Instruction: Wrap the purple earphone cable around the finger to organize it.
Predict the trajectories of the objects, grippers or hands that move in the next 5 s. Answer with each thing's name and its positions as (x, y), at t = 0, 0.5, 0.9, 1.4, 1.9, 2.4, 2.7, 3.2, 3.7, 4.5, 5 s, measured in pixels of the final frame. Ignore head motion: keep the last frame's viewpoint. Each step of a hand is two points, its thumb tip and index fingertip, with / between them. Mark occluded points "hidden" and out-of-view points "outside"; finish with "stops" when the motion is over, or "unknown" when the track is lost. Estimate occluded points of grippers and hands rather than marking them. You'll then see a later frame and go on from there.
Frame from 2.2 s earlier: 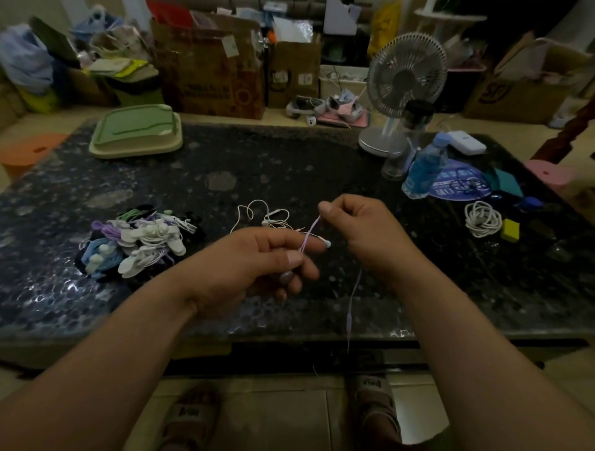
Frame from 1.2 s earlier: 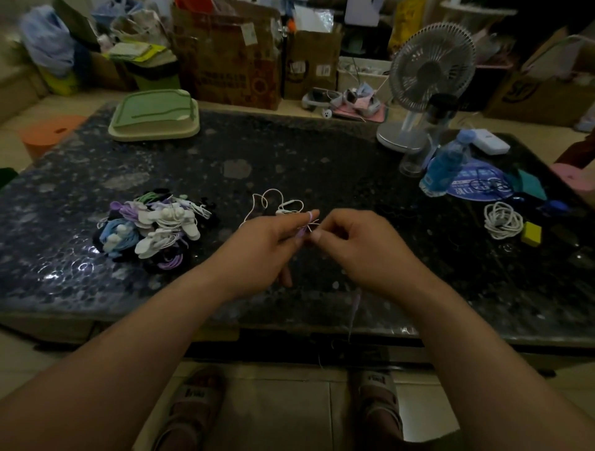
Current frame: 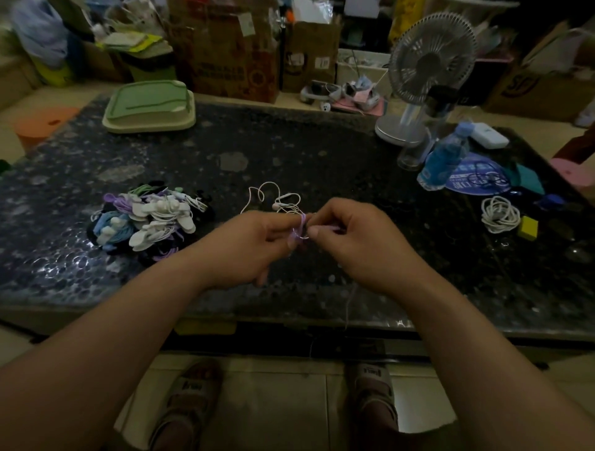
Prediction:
purple earphones: (301, 226) (313, 218) (288, 193) (291, 193) (307, 216) (331, 256) (297, 205) (289, 207) (299, 216) (320, 224) (283, 206)
left hand: (295, 237)/(315, 222) (314, 231)/(338, 208) (289, 202)/(297, 175) (286, 192)/(295, 167) (298, 229)/(315, 214) (325, 260)/(347, 254) (291, 204)/(307, 184) (284, 203)/(298, 192) (298, 228)/(312, 220) (313, 221)/(330, 220) (278, 203)/(295, 205)
right hand: (312, 229)/(310, 231) (328, 211)/(316, 216) (283, 237)/(285, 234) (311, 204)/(303, 232) (313, 221)/(320, 231) (330, 210)/(333, 218) (301, 222)/(294, 246) (286, 242)/(286, 251) (307, 236)/(307, 240) (313, 226)/(309, 237) (285, 267)/(275, 270)

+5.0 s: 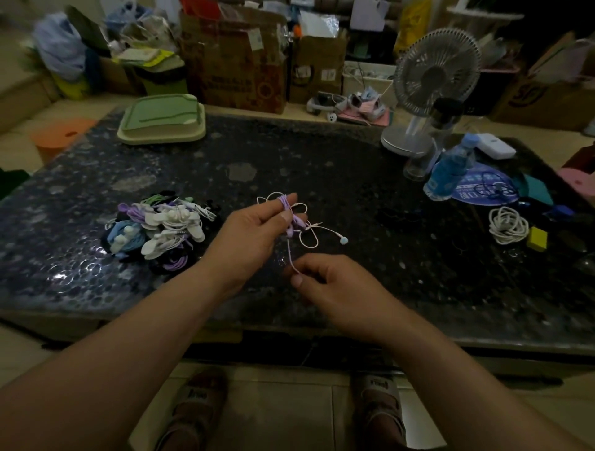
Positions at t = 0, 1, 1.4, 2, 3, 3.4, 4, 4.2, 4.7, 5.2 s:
purple earphones: (290, 218) (306, 228) (297, 229) (309, 246) (305, 244) (308, 260) (308, 226) (305, 232) (334, 269) (319, 242)
left hand: (286, 214)/(302, 216) (296, 244)/(306, 214) (292, 247)/(307, 222) (302, 261)/(320, 251) (304, 241)/(319, 233) (310, 271)/(317, 270) (312, 240)/(326, 215) (308, 248)/(322, 229) (335, 282)/(357, 269) (320, 252)/(338, 240)
right hand: (293, 277)/(283, 280) (311, 257)/(312, 279) (312, 268)/(316, 277) (312, 268)/(314, 274) (309, 267)/(299, 279) (318, 263)/(325, 272) (313, 257)/(301, 266) (315, 267)/(310, 280) (348, 239)/(339, 239) (330, 247)/(317, 246)

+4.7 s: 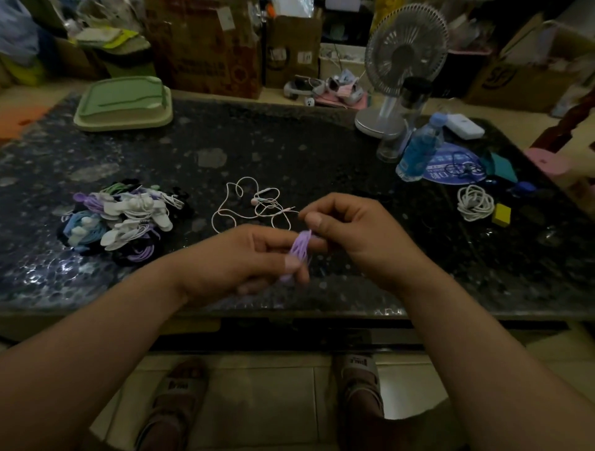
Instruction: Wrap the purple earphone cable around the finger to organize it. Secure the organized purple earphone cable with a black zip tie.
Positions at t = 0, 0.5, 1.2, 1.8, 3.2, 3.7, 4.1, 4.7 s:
purple earphones: (299, 249) (285, 224) (253, 204) (290, 201) (287, 186) (299, 186) (310, 192) (317, 194)
black cable tie: (370, 199) (370, 199) (370, 199) (370, 199) (320, 219) (326, 218) (328, 216) (334, 215)
left hand: (299, 262)/(322, 248) (285, 233)/(304, 220) (257, 216)/(280, 206) (296, 214)/(312, 204) (280, 182)/(280, 196) (293, 188)/(293, 207) (313, 192)/(303, 217) (324, 196)/(332, 205)
right hand: (312, 219)/(304, 220) (297, 229)/(284, 228) (340, 202)/(333, 205) (354, 233)/(348, 232) (305, 190)/(298, 201) (313, 180)/(297, 206) (326, 159)/(309, 185) (323, 159)/(314, 190)

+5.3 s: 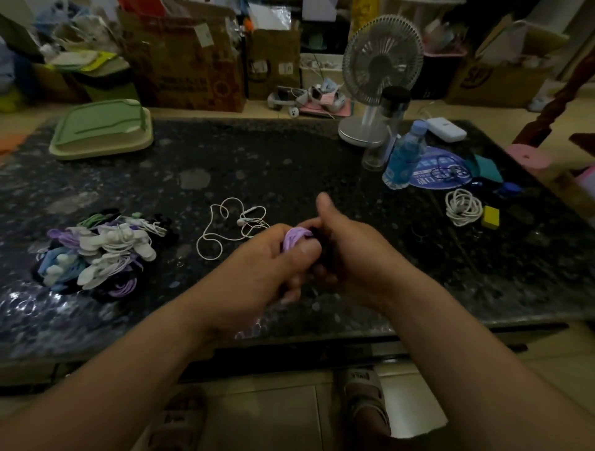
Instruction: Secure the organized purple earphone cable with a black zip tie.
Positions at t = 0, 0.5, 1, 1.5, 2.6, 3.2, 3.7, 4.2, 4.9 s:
purple earphones: (296, 238) (272, 250) (281, 258) (278, 265) hidden (276, 231) (285, 229) (276, 220) (276, 230)
black cable tie: (321, 247) (294, 226) (285, 240) (279, 243) hidden (276, 221) (289, 229) (275, 223) (277, 240)
left hand: (320, 243)/(312, 253) (281, 213)/(298, 237) (281, 238)/(293, 247) (275, 243)/(284, 259) (283, 244)/(300, 241) (278, 228)/(281, 246) (268, 210)/(286, 239) (257, 211)/(259, 215) (271, 227)/(282, 224)
right hand: (313, 197)/(289, 235) (289, 227)/(292, 227) (285, 231)/(303, 232) (279, 237)/(289, 240) (259, 209)/(282, 216) (285, 221)/(288, 214) (322, 203)/(299, 203) (292, 243)/(289, 256) (289, 236)/(279, 233)

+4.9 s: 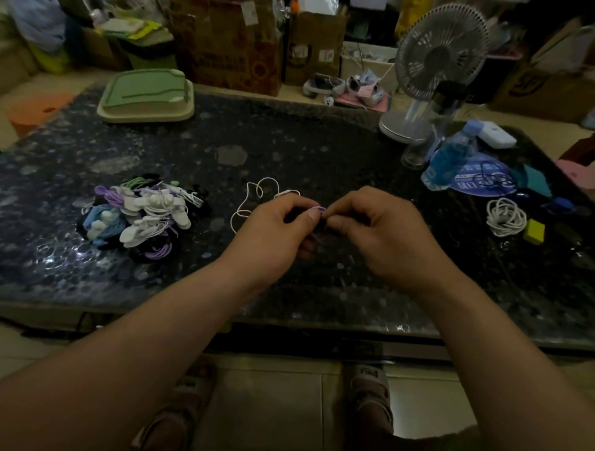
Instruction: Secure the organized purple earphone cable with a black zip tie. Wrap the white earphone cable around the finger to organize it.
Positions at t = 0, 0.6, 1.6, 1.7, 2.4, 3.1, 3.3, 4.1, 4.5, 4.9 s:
purple earphones: (319, 214) (325, 238) (292, 230) (274, 233) (133, 192) stops
black cable tie: (319, 223) (327, 233) (294, 234) (274, 233) (143, 194) (143, 199) stops
white earphones: (259, 195) (259, 195) (259, 195) (259, 195) (259, 195) (259, 195) (275, 204) (300, 227) (282, 234) (282, 232)
left hand: (316, 210)/(327, 208) (337, 240)/(339, 227) (292, 216)/(288, 202) (261, 210)/(249, 196) (100, 191)/(106, 190) (243, 208)/(249, 200) (269, 231)/(271, 225) (303, 226)/(310, 238) (276, 229)/(282, 232) (257, 218)/(244, 195)
right hand: (333, 221)/(323, 217) (343, 212)/(337, 216) (301, 225)/(295, 227) (278, 227)/(276, 231) (148, 182)/(151, 194) (320, 219)/(313, 195) (311, 225)/(309, 226) (316, 240)/(305, 241) (310, 251)/(308, 236) (335, 216)/(330, 214)

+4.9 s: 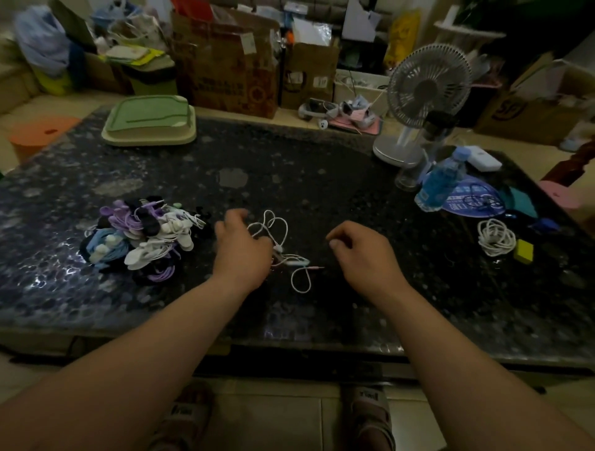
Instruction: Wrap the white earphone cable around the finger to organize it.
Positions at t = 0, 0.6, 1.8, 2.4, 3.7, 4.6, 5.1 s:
white earphones: (284, 253) (241, 254) (281, 226) (281, 266) (257, 306) (310, 239) (313, 218)
left hand: (260, 240)/(247, 217) (315, 245)/(315, 229) (318, 244)/(313, 260) (308, 233)/(298, 247) (310, 250)/(317, 254) (301, 234)/(302, 251) (286, 220)/(291, 237)
right hand: (336, 238)/(330, 236) (322, 259)/(321, 259) (322, 238)/(310, 266) (359, 225)/(342, 231) (310, 239)/(305, 245) (356, 219)/(359, 230) (399, 202)/(389, 221)

